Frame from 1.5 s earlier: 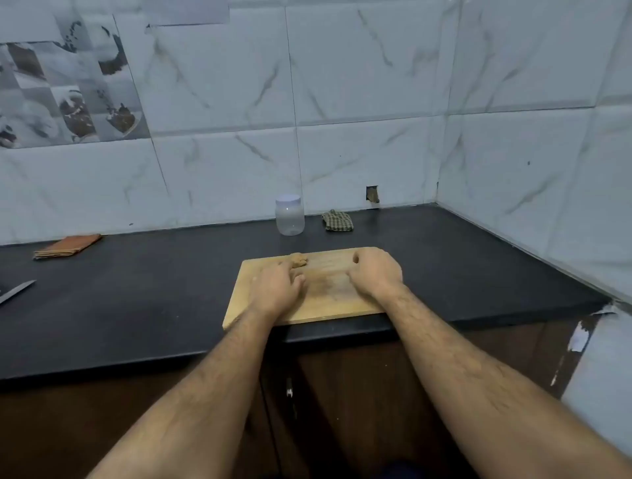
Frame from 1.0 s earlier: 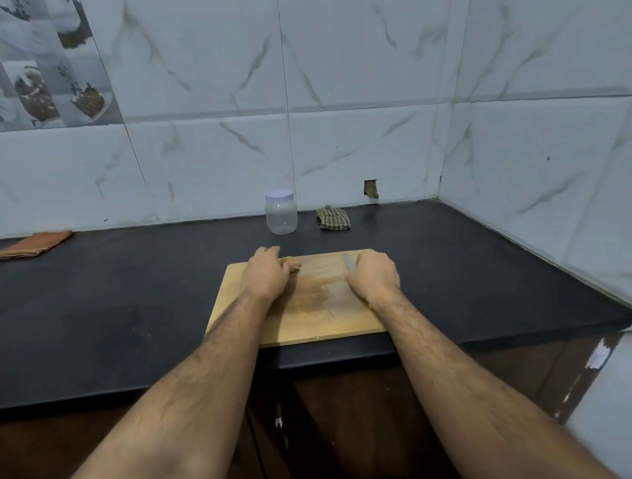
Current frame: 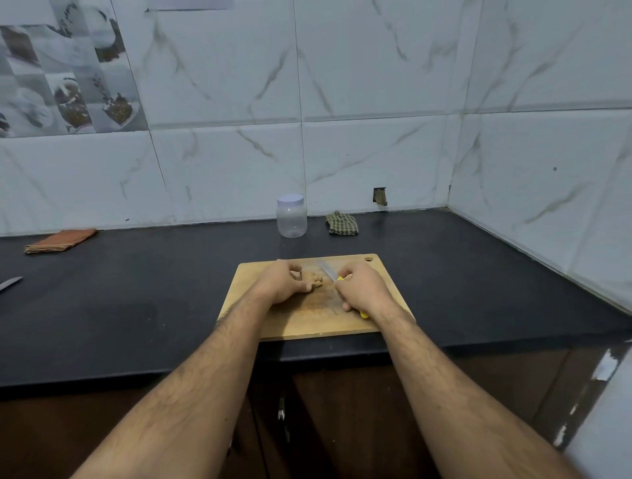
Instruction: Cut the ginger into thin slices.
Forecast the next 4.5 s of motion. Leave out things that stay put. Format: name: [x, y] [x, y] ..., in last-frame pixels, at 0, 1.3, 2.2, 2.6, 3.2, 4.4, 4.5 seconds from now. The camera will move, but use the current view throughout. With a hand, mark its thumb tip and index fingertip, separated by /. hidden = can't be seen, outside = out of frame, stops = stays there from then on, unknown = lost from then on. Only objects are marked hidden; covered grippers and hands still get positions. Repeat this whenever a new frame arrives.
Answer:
left hand: [312, 287]/[300, 269] [314, 283]/[303, 273] [312, 282]/[306, 274] [312, 283]/[306, 273] [323, 286]/[308, 280] [315, 292]/[308, 274] [319, 290]/[306, 268]
right hand: [342, 282]/[337, 273] [342, 288]/[337, 289] stops

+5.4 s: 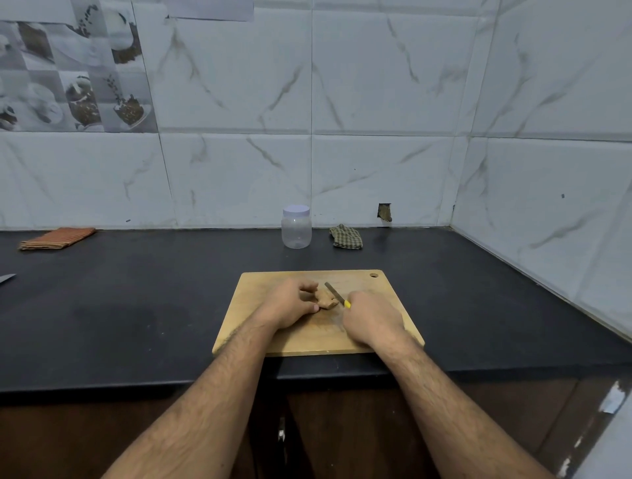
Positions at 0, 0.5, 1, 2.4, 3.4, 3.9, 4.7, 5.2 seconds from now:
small knife with yellow handle: [343, 300] [337, 299] [332, 300] [325, 296] [343, 304] [327, 296] [324, 296] [333, 311]
left hand: [316, 309]/[316, 285] [328, 307]/[320, 301] [328, 307]/[323, 297] [320, 304]/[321, 304] [325, 300]/[322, 293] [322, 299]/[319, 300] [323, 298]/[315, 304] [324, 298]/[321, 304]
right hand: [354, 308]/[347, 306] [345, 305]/[344, 303] [341, 307]/[340, 306] [337, 306]/[335, 306] [359, 321]/[355, 319] [341, 311]/[340, 311] [337, 307]/[333, 298] [347, 331]/[337, 313]

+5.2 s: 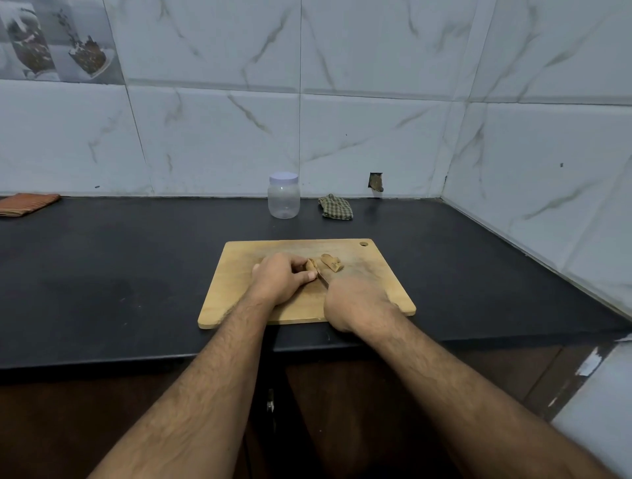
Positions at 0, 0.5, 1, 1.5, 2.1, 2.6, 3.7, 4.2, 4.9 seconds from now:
small knife with yellow handle: [324, 282] [332, 288] [326, 269] [317, 269] [317, 269] [315, 268] [329, 277] [318, 271] [315, 270]
right hand: [339, 302]/[328, 284] [345, 310]/[343, 307] [337, 286]/[338, 288] [332, 288]/[330, 287] [329, 284]/[329, 284] [332, 286]/[328, 284] [347, 299]/[343, 296] [333, 288]/[332, 289] [331, 289]/[330, 285]

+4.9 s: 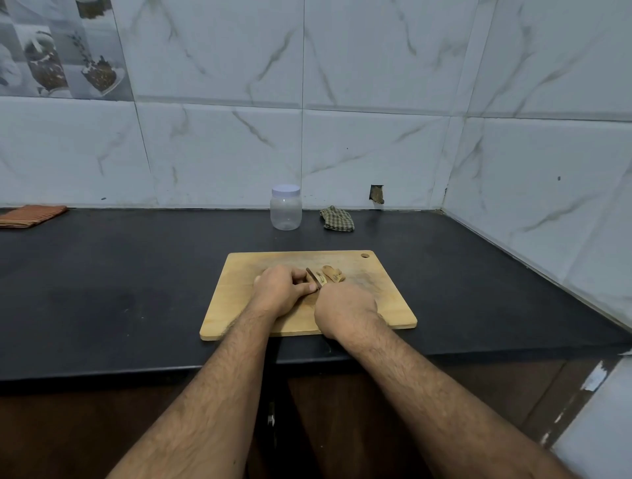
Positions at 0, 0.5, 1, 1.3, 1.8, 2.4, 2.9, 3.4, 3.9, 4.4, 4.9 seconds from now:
small knife with yellow handle: [316, 281] [314, 281] [318, 287] [329, 299] [328, 288] [316, 280] [316, 282] [314, 279] [310, 278] [328, 300] [328, 289]
left hand: [314, 282]/[307, 291] [314, 281]/[307, 287] [314, 282]/[309, 291] [316, 281]/[311, 286] [316, 282]/[311, 283] [316, 282]/[310, 284] [316, 281]/[308, 285] [317, 283]/[309, 289] [314, 284]/[308, 290] [316, 283]/[312, 283] [315, 284]/[316, 278]
right hand: [332, 300]/[331, 297] [331, 299]/[327, 295] [334, 311]/[334, 310] [345, 324]/[344, 322] [342, 307]/[340, 307] [334, 301]/[331, 296] [334, 301]/[331, 297] [331, 297]/[325, 289] [329, 295]/[323, 287] [345, 322]/[342, 319] [345, 313]/[343, 309]

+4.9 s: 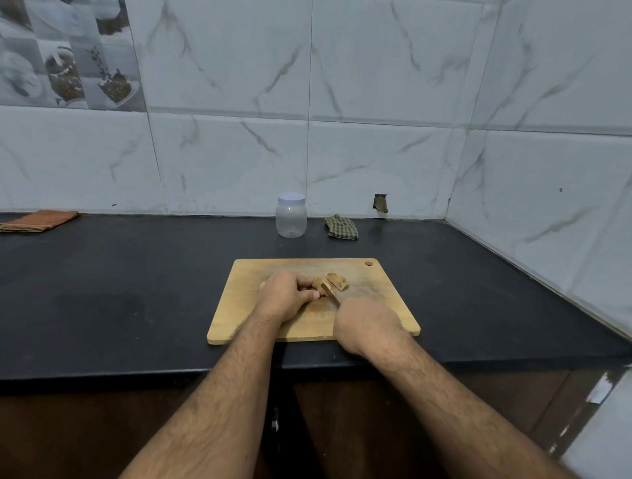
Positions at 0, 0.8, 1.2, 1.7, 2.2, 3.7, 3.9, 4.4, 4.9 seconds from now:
small knife with yellow handle: [333, 296] [327, 302] [331, 301] [321, 289] [321, 290] [328, 293] [327, 289] stops
left hand: [320, 291]/[320, 285] [318, 294]/[317, 283] [315, 294]/[317, 288] [314, 294]/[317, 293] [315, 294]/[318, 289] [317, 288]/[310, 274] [317, 289]/[310, 290] [315, 289]/[311, 273] [315, 289]/[311, 281]
right hand: [349, 320]/[347, 316] [339, 317]/[342, 317] [342, 319]/[344, 323] [329, 302]/[335, 310] [337, 306]/[335, 306] [337, 303]/[342, 310] [337, 298]/[342, 302] [334, 300]/[341, 303] [331, 301]/[339, 310]

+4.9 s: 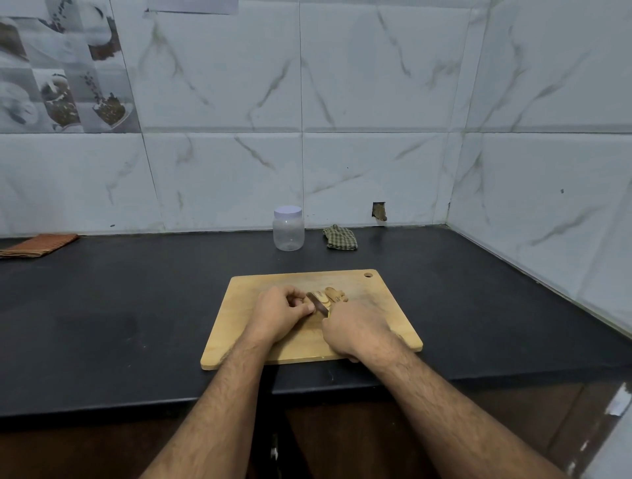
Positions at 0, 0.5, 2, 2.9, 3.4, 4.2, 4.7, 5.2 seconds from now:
small knife with yellow handle: [320, 307] [317, 306] [308, 302] [320, 322] [324, 323] [311, 308] [309, 306] [307, 304]
right hand: [328, 318]/[338, 327] [327, 320]/[333, 323] [325, 315]/[320, 310] [335, 348]/[336, 346] [339, 350]/[339, 346] [327, 330]/[326, 331] [327, 325]/[325, 325] [325, 325]/[319, 315]

